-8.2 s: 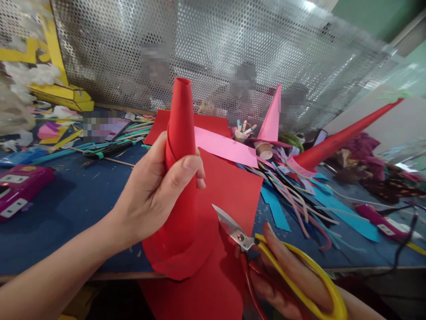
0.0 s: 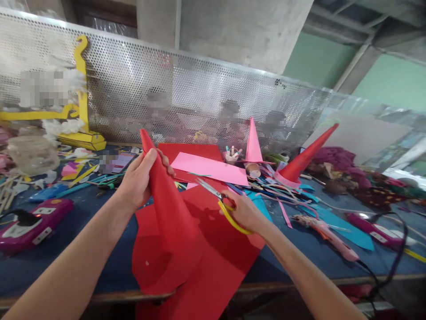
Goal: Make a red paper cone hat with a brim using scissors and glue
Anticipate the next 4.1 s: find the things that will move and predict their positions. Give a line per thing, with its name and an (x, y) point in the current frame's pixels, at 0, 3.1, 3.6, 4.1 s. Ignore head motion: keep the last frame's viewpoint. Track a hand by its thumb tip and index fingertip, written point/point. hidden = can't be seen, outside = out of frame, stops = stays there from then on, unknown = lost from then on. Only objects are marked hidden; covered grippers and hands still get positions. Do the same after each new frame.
red paper cone: (168, 200) hidden hidden (174, 190)
large red paper sheet: (203, 249) hidden hidden (218, 235)
scissors with yellow and red handles: (224, 201) (224, 172) (235, 184) (243, 194)
right hand: (224, 207)/(220, 196) (223, 176)/(224, 165) unknown

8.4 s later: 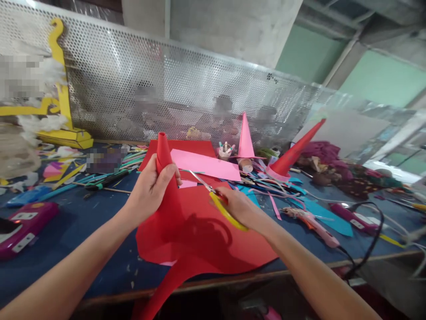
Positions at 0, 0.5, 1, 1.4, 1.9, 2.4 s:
red paper cone: (169, 191) (170, 189) (169, 188) (162, 200) (153, 183) (158, 164)
large red paper sheet: (206, 236) (207, 237) (204, 241) (203, 235) (196, 225) (194, 216)
scissors with yellow and red handles: (218, 196) (200, 185) (202, 179) (194, 169) stops
left hand: (173, 165)/(175, 174) (175, 164)/(176, 172) (170, 156)/(173, 162) (155, 150)/(156, 159) (148, 146)/(153, 156) (160, 137)/(163, 142)
right hand: (210, 200)/(212, 200) (199, 189)/(196, 182) (202, 184)/(199, 173) (194, 173)/(189, 164) (192, 181)/(186, 180) (191, 181)/(190, 183)

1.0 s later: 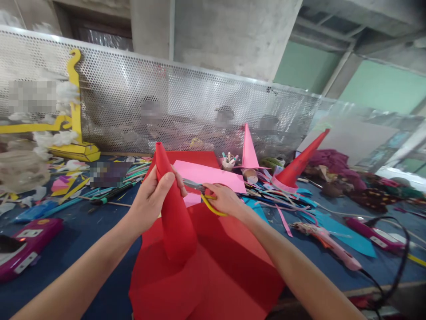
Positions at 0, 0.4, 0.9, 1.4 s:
red paper cone: (172, 206) (165, 218) (156, 200) (162, 182)
large red paper sheet: (210, 267) (208, 258) (201, 247) (199, 238)
scissors with yellow and red handles: (206, 192) (197, 182) stops
left hand: (174, 173)/(176, 179) (159, 166)/(160, 175) (152, 163)/(157, 172) (164, 155)/(167, 159)
right hand: (206, 197)/(202, 186) (197, 186)/(192, 176) (196, 195)/(190, 193) (195, 195)/(194, 196)

